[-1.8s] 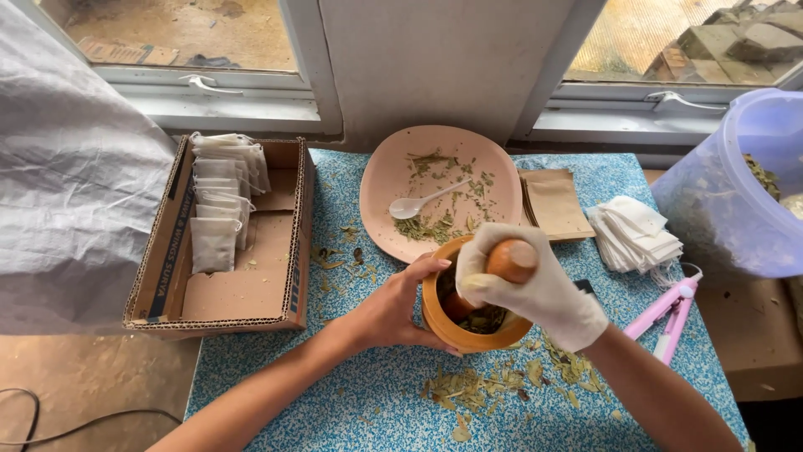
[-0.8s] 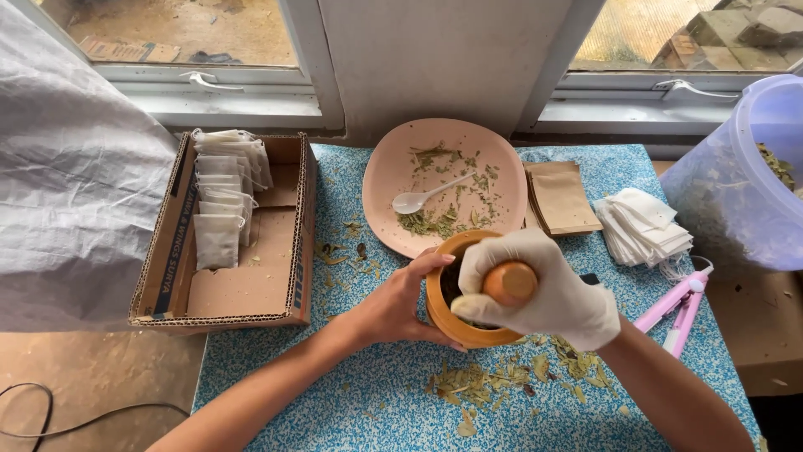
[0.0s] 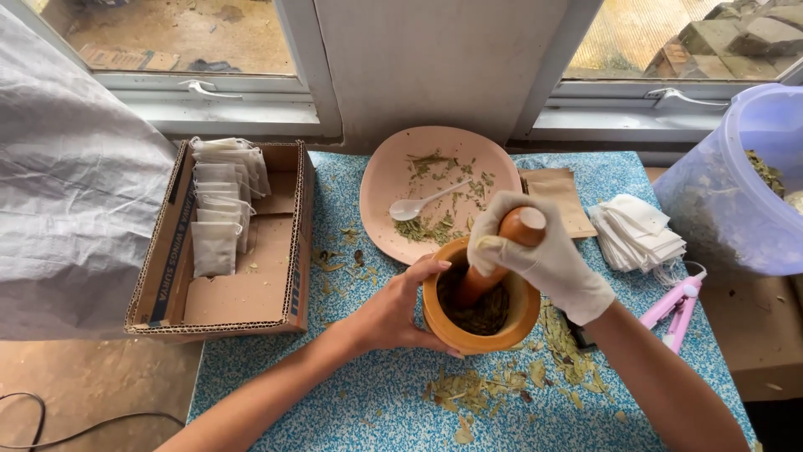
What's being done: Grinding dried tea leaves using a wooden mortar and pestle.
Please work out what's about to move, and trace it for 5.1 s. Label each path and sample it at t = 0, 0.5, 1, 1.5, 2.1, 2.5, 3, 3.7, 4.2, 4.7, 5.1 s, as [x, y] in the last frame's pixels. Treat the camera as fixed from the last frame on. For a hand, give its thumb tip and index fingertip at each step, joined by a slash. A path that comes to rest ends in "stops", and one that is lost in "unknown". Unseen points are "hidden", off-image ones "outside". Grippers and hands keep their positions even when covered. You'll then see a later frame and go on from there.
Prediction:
wooden pestle: [498, 257] [500, 266] [501, 276] [512, 284] [510, 254] [506, 282] [517, 292] [494, 306] [494, 296] [500, 305] [505, 301]
wooden mortar: [481, 295] [479, 296] [477, 295] [477, 296] [479, 295] [478, 296] [468, 305] [464, 307] [467, 306] stops
left hand: [454, 353]/[446, 267] [456, 351]/[448, 264] [455, 349]/[447, 266] [457, 350]/[448, 266] [455, 350]/[447, 264] [455, 351]/[447, 265] [428, 377]/[444, 267] [446, 378]/[435, 279] [447, 370]/[435, 261] [455, 359]/[443, 269] [456, 361]/[445, 271]
right hand: [462, 243]/[477, 249] [456, 269]/[472, 271] [453, 288]/[471, 288] [462, 304]/[487, 299] [503, 230]/[516, 244] [470, 297]/[489, 299] [486, 292]/[511, 284] [449, 294]/[460, 318] [472, 287]/[489, 321] [452, 293]/[473, 323] [458, 291]/[482, 321]

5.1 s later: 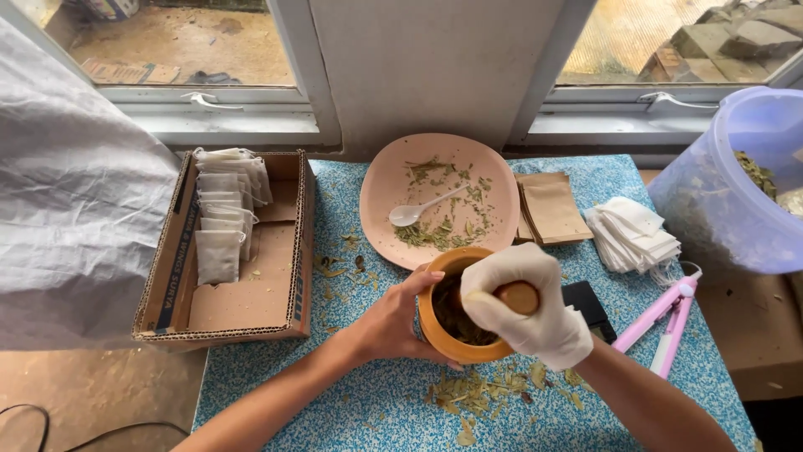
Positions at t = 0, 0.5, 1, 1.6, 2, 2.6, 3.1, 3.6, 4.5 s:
wooden pestle: [502, 301] [499, 279] [504, 300] [514, 284] [501, 276] [512, 276] [507, 302] [510, 308] [496, 290]
right hand: [456, 292]/[481, 322] [470, 269]/[489, 302] [458, 299]/[484, 327] [508, 266]/[524, 300] [524, 210]/[533, 243] [572, 189]/[571, 229] [470, 300]/[495, 335] [470, 311]/[496, 344] [506, 233]/[519, 262]

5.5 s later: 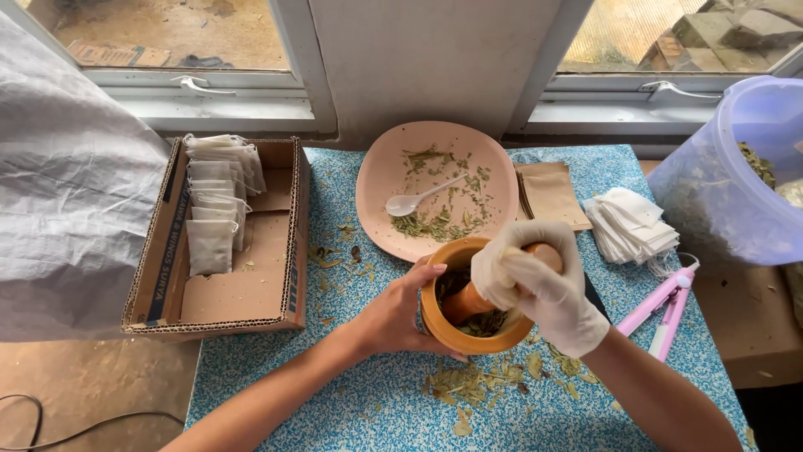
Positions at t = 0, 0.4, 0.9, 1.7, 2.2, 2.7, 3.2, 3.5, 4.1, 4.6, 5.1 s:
wooden pestle: [499, 284] [533, 302] [506, 291] [501, 294] [502, 272] [499, 277] [499, 295] [510, 289] [508, 278] [512, 306] [515, 299]
right hand: [495, 257]/[507, 294] [496, 309]/[523, 344] [490, 279]/[511, 318] [457, 297]/[479, 320] [472, 252]/[490, 290] [458, 279]/[472, 304] [459, 307]/[476, 318] [467, 288]/[495, 317] [492, 248]/[493, 282] [472, 322]/[489, 331] [471, 311]/[489, 321]

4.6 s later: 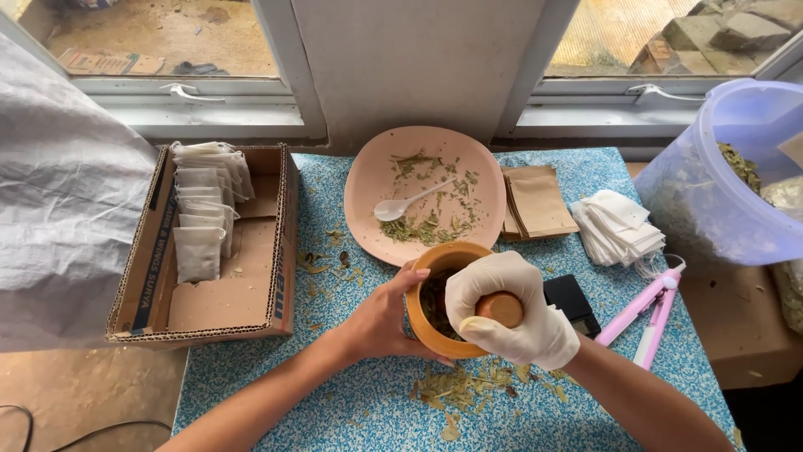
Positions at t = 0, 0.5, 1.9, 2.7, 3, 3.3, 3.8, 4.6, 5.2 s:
wooden pestle: [489, 310] [492, 303] [490, 296] [479, 328] [470, 338] [482, 328] [487, 320] [476, 314] [478, 316]
left hand: [451, 355]/[431, 271] [448, 353]/[428, 271] [444, 356]/[431, 272] [432, 372]/[425, 276] [436, 360]/[425, 274] [437, 365]/[425, 270] [437, 364]/[427, 269] [441, 361]/[410, 263] [441, 359]/[410, 262]
right hand: [448, 326]/[468, 335] [448, 316]/[468, 325] [450, 302]/[464, 315] [450, 362]/[475, 374] [426, 363]/[456, 364] [457, 347]/[477, 359] [459, 337]/[472, 351] [440, 319]/[461, 338] [449, 334]/[465, 344]

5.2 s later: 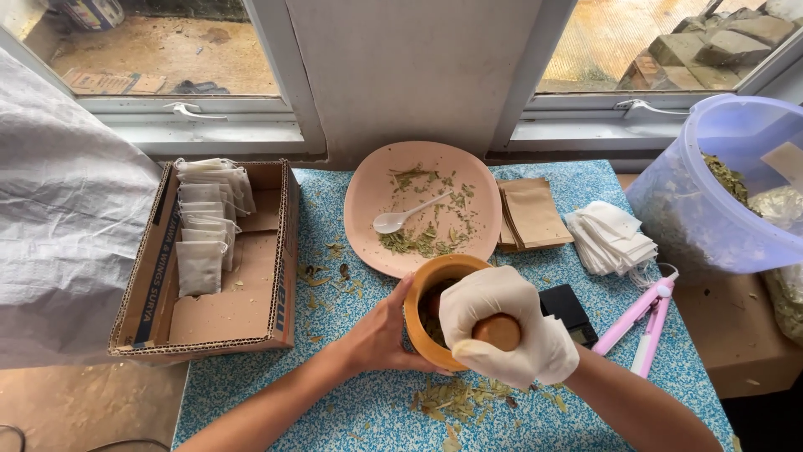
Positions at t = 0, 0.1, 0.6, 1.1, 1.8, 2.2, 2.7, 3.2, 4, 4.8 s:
wooden pestle: [478, 324] [477, 324] [490, 311] [481, 305] [499, 308] [486, 326] [475, 301] [486, 323] [483, 301] [482, 301]
left hand: [441, 370]/[411, 273] [442, 372]/[410, 275] [443, 373]/[409, 276] [446, 363]/[413, 272] [445, 369]/[438, 271] [445, 364]/[420, 275] [449, 366]/[425, 274] stops
right hand: [450, 342]/[466, 352] [461, 342]/[469, 349] [451, 314]/[478, 332] [444, 311]/[463, 327] [508, 283]/[518, 312] [450, 331]/[475, 354] [457, 278]/[467, 305] [439, 319]/[460, 347] [455, 286]/[477, 323] [467, 284]/[492, 305]

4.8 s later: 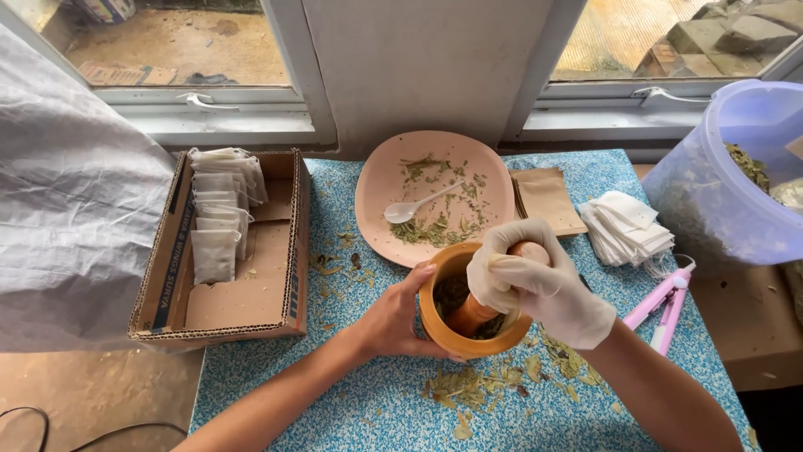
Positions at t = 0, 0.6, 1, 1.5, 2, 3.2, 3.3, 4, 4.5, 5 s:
right hand: [481, 272]/[507, 293] [454, 304]/[480, 329] [546, 232]/[547, 278] [513, 230]/[522, 268] [466, 281]/[489, 311] [469, 282]/[493, 314] [488, 277]/[510, 316] [472, 294]/[492, 316] [452, 304]/[471, 328] [474, 287]/[494, 316]

